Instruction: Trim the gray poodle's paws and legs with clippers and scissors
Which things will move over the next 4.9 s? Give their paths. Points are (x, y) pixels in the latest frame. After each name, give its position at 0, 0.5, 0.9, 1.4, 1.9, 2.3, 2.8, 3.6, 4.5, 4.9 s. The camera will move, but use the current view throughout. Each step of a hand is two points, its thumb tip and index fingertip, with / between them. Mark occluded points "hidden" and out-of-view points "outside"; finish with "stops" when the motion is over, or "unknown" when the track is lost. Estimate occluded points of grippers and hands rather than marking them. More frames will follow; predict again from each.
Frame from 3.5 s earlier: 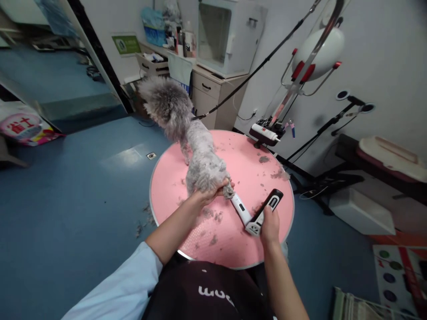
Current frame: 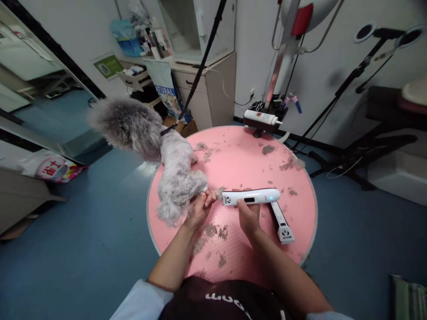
white clipper with blue light: (250, 197) (242, 198) (245, 192) (238, 200) (238, 205) (237, 205) (233, 201) (230, 203) stops
gray poodle: (172, 158) (175, 158) (176, 147) (165, 154) (176, 156) stops
left hand: (204, 192)/(209, 197) (206, 192)/(209, 196) (205, 191)/(204, 197) (178, 187)/(179, 197) (180, 189)/(186, 202) (182, 192)/(188, 206) (184, 193)/(186, 205) (187, 194)/(187, 209) stops
right hand: (236, 199)/(242, 192) (230, 202)/(233, 195) (234, 193)/(236, 189) (228, 200)/(229, 197) (229, 205)/(229, 200) (227, 207)/(229, 201) (228, 200)/(227, 199) (226, 201)/(224, 200) (224, 199)/(219, 204) (225, 200)/(222, 205)

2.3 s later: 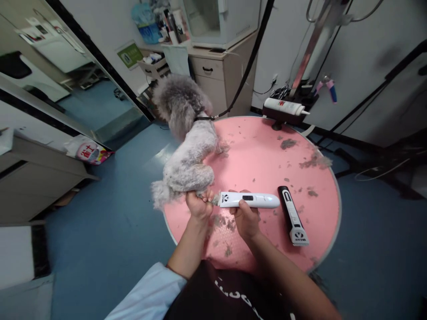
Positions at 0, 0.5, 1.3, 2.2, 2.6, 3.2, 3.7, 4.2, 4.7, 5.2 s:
white clipper with blue light: (249, 200) (244, 196) (242, 197) (238, 197) (241, 198) (238, 197) (237, 198) (242, 200) (250, 202) (245, 213)
left hand: (194, 181)/(199, 195) (196, 183)/(197, 194) (198, 184)/(198, 199) (199, 186)/(196, 197) (198, 184)/(196, 199) (198, 186)/(195, 199) (199, 188)/(197, 200) (204, 188)/(199, 200) (202, 189)/(198, 199) (201, 184)/(200, 196)
right hand: (238, 200)/(241, 195) (239, 194)/(239, 193) (238, 194)/(236, 193) (235, 193)/(230, 197) (237, 194)/(233, 198) (235, 191)/(230, 198) (235, 191)/(228, 199) (238, 194)/(232, 197) (237, 202)/(239, 196) (232, 216)/(237, 201)

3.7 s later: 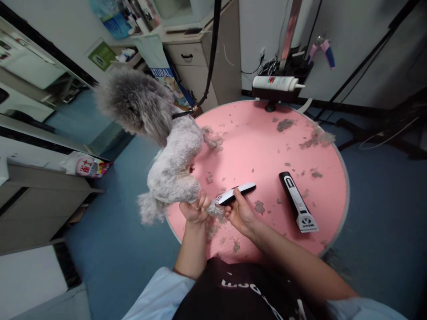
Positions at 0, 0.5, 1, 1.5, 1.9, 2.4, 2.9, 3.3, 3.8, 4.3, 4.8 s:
white clipper with blue light: (236, 194) (241, 196) (249, 198) (245, 212) (251, 229) (254, 245) (263, 249) (253, 241) (257, 241) (254, 240) (253, 235)
gray poodle: (175, 144) (175, 144) (173, 144) (171, 144) (168, 145) (167, 146) (165, 145) (163, 144) (160, 144) (161, 144) (162, 140)
left hand: (191, 193)/(193, 205) (197, 192)/(195, 204) (196, 193)/(194, 203) (195, 187)/(195, 200) (198, 183)/(198, 195) (200, 180)/(199, 190) (204, 179)/(203, 189) (202, 180)/(201, 189) (202, 178)/(201, 187) (207, 175)/(206, 183) (210, 173)/(209, 180)
right hand: (234, 187)/(228, 196) (236, 191)/(231, 194) (235, 200)/(238, 192) (231, 216)/(235, 199) (229, 227)/(237, 209) (234, 233)/(243, 224) (239, 234)/(251, 225) (231, 233)/(246, 219) (237, 233)/(250, 221) (233, 228)/(244, 216) (233, 225)/(244, 213)

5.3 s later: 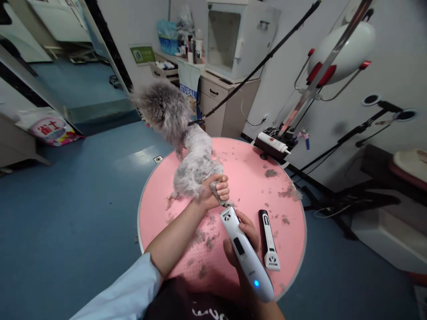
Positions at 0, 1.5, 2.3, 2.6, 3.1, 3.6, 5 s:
white clipper with blue light: (244, 251) (234, 240) (226, 240) (226, 243) (220, 241) (218, 247) (239, 248)
right hand: (229, 237)/(241, 227) (220, 231)/(235, 218) (219, 227)/(226, 219) (217, 230)/(222, 222) (216, 229)/(219, 222) (212, 234)/(220, 231) (225, 234)/(236, 226)

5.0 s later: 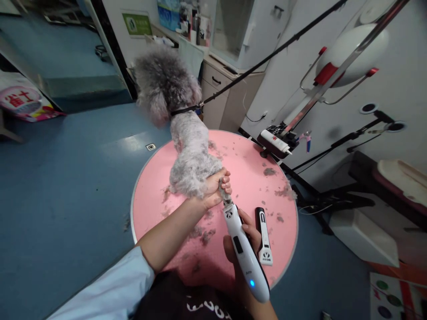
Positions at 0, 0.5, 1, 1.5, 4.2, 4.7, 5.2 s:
white clipper with blue light: (243, 248) (256, 228) (251, 241) (247, 255) hidden (250, 171) (246, 172)
right hand: (229, 233)/(242, 226) (244, 226)/(248, 211) (235, 232)/(249, 220) (231, 247)/(249, 231) unknown

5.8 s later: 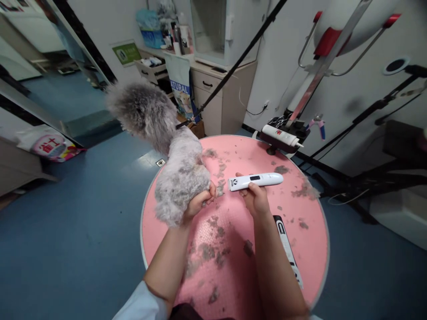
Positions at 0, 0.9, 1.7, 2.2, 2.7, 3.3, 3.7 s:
white clipper with blue light: (256, 181) (248, 188) (252, 185) (248, 185) (245, 182) (242, 192) (244, 184)
left hand: (212, 197)/(211, 197) (211, 201)/(210, 201) (210, 200)/(208, 200) (208, 197)/(208, 195) (211, 197)/(209, 197) (208, 191)/(207, 191) (195, 196)/(200, 197)
right hand: (246, 185)/(249, 178) (244, 197)/(243, 183) (241, 189)/(244, 181) (243, 187)/(243, 181) (236, 180)/(238, 186) (222, 194)/(233, 182) (232, 184)/(234, 181)

